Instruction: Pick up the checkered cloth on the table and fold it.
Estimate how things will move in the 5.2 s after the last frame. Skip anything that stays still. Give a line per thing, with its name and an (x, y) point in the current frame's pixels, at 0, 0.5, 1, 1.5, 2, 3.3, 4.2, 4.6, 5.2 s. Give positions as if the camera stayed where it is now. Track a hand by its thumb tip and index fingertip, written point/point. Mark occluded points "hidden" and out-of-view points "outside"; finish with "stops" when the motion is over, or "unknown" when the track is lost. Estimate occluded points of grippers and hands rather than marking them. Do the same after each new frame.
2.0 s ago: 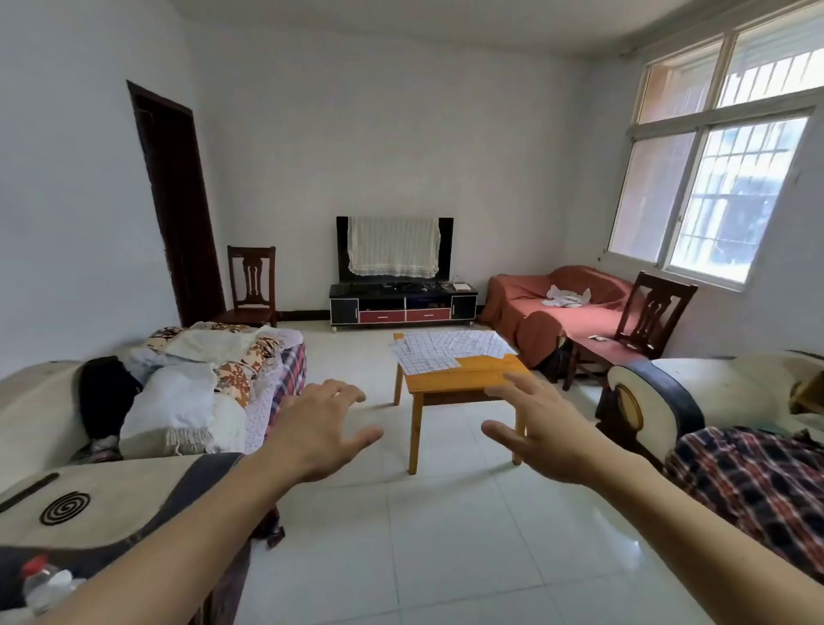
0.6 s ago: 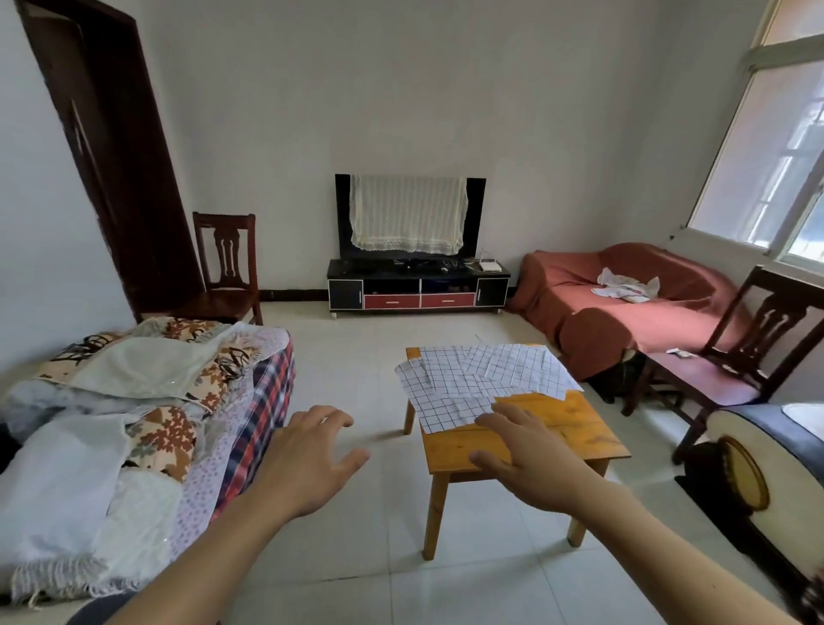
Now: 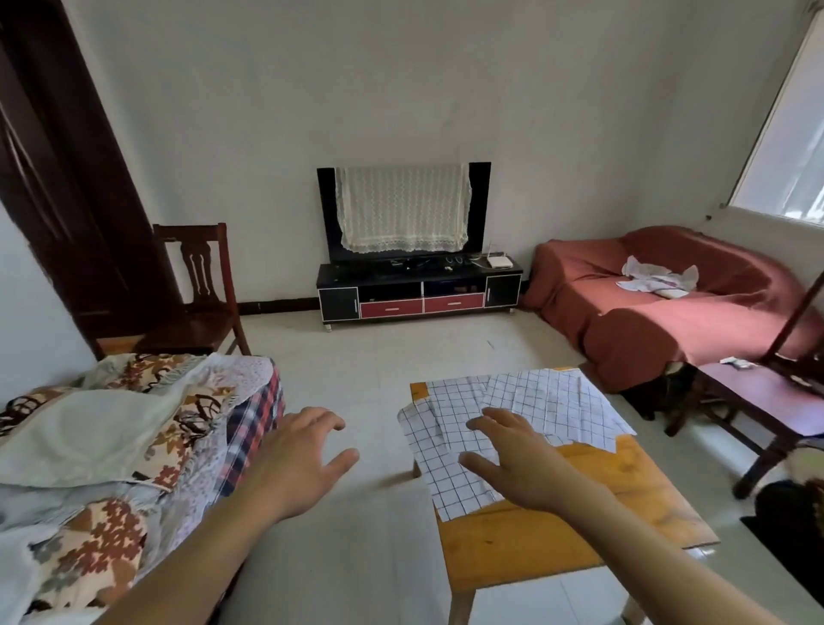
white checkered cloth: (530, 405) (530, 405) (530, 405) (530, 405) (530, 405) (530, 405) (530, 405) (542, 381) (494, 359)
left hand: (356, 447)/(346, 422) (340, 314)/(339, 306) (350, 281)/(351, 276) (395, 256)/(398, 253) (436, 256)/(445, 255) (492, 368)/(507, 371) (503, 364)/(507, 365) (515, 337)/(516, 340) (494, 316)/(493, 311)
right hand: (460, 452)/(466, 418) (397, 311)/(419, 308) (399, 284)/(413, 281) (433, 271)/(447, 273) (453, 278)/(469, 283) (487, 382)/(500, 388) (484, 386)/(502, 388) (496, 382)/(498, 378) (454, 345)/(453, 344)

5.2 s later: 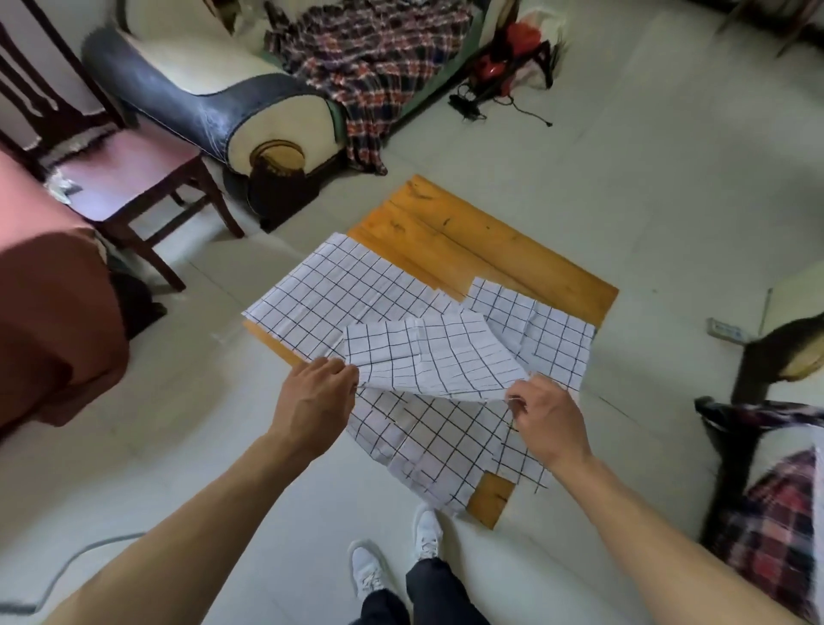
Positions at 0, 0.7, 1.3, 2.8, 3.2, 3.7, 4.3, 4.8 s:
white checkered cloth: (429, 356) (427, 409) (415, 423) (426, 417) (425, 418) (424, 420) (421, 414) (427, 388)
left hand: (352, 391)/(347, 395) (345, 371)/(346, 382) (355, 361)/(352, 369) (352, 452)/(359, 413) (349, 459)/(364, 410) (350, 454)/(368, 424) (357, 421)/(356, 419) (373, 393)/(374, 379)
right hand: (514, 400)/(511, 405) (519, 394)/(517, 403) (478, 380)/(476, 383) (381, 423)/(380, 391) (384, 429)/(384, 396) (388, 424)/(388, 397) (408, 464)/(398, 422) (433, 405)/(419, 385)

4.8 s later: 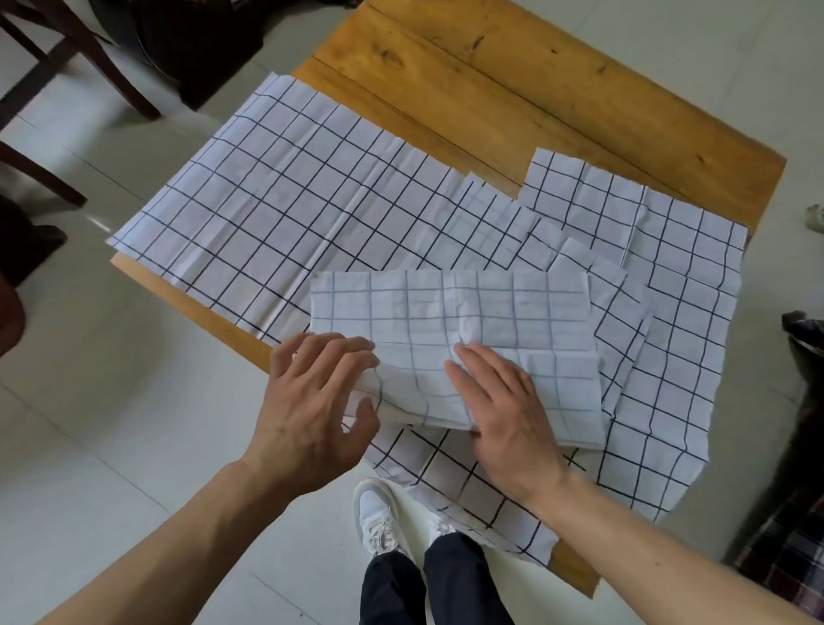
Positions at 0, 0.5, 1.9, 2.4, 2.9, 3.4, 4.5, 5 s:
white checkered cloth: (457, 350) (493, 311) (542, 322) (528, 330) (468, 327) (463, 323) (477, 283) (478, 261)
left hand: (367, 394)/(367, 366) (461, 386)/(463, 340) (461, 412)/(478, 377) (416, 366)/(421, 373) (403, 416)/(403, 408) (364, 389)/(375, 376) (396, 303)/(398, 294) (405, 258)/(389, 279)
right hand: (485, 405)/(454, 362) (525, 369)/(497, 314) (567, 398)/(532, 367) (577, 398)/(542, 383) (553, 375)/(531, 342) (541, 376)/(517, 344) (546, 347)/(539, 331) (554, 302)/(557, 328)

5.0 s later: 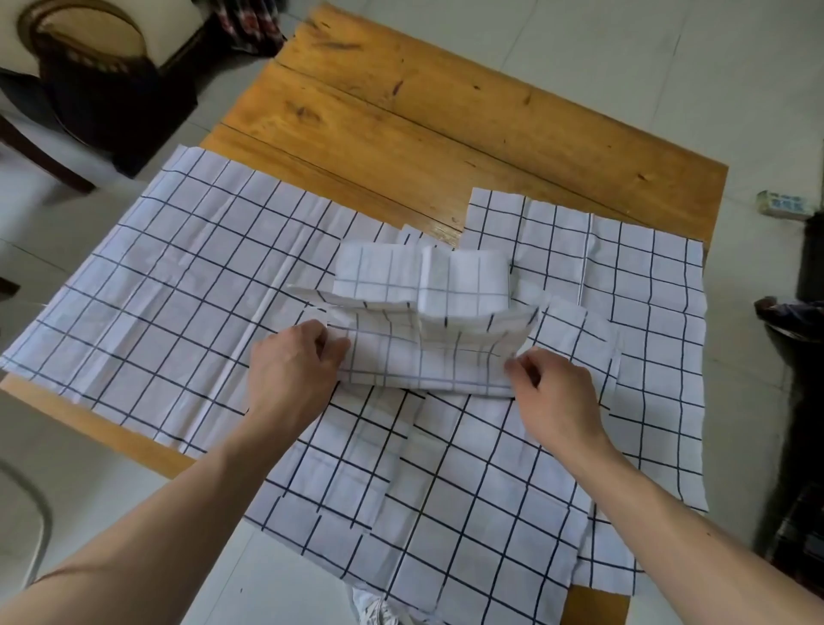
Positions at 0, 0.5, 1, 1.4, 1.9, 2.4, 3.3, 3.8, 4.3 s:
left hand: (342, 332)/(326, 359) (339, 335)/(327, 360) (338, 335)/(326, 351) (344, 344)/(342, 335) (390, 363)/(396, 311) (411, 370)/(401, 315) (352, 372)/(348, 317) (376, 392)/(408, 318) (344, 366)/(314, 290)
right hand: (512, 358)/(519, 388) (510, 357)/(518, 384) (507, 351)/(519, 377) (479, 370)/(471, 345) (440, 371)/(455, 313) (465, 372)/(499, 302) (427, 364)/(432, 285) (427, 373)/(433, 292) (427, 371)/(436, 291)

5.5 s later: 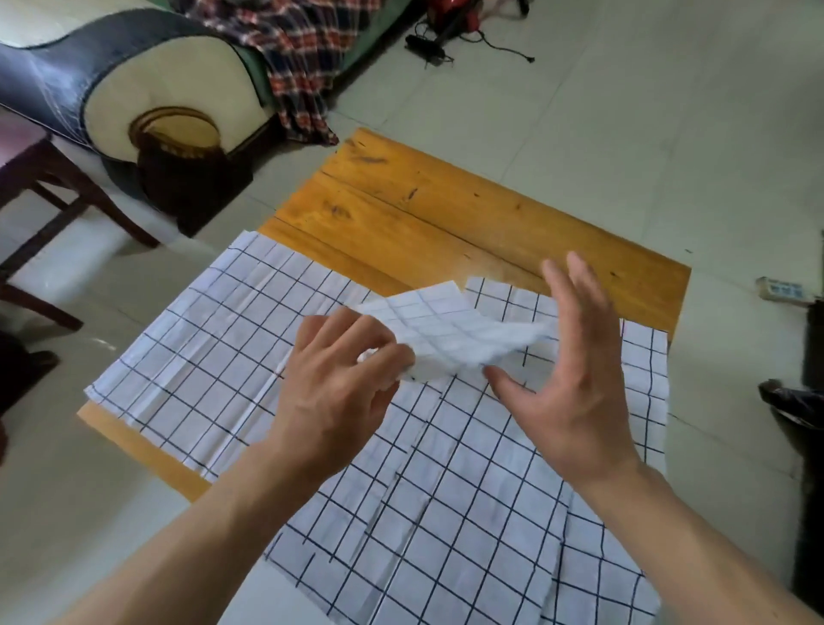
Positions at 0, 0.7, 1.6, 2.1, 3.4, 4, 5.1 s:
white checkered cloth: (440, 331) (396, 443) (396, 426) (400, 409) (398, 404) stops
left hand: (391, 354)/(398, 354) (369, 505)/(364, 496) (343, 477)/(349, 459) (336, 436)/(337, 441) (347, 430)/(342, 422) (359, 436)/(375, 406) (341, 434)/(334, 379)
right hand: (488, 363)/(547, 268) (465, 510)/(418, 438) (467, 482)/(441, 451) (459, 440)/(462, 425) (454, 418)/(468, 397) (380, 435)/(378, 380) (433, 434)/(428, 370)

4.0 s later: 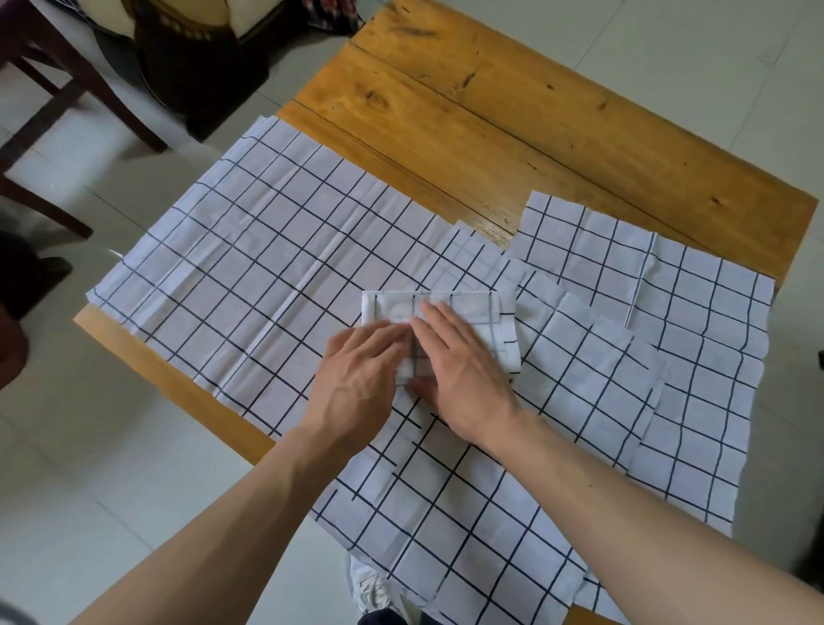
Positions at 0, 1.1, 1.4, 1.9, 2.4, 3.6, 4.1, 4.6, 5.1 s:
left hand: (391, 370)/(411, 338) (372, 366)/(365, 301) (380, 385)/(395, 346) (384, 394)/(417, 335) (393, 359)/(398, 346) unknown
right hand: (415, 370)/(416, 308) (478, 374)/(477, 300) (464, 380)/(451, 307) (455, 391)/(458, 319) (450, 391)/(456, 318) unknown

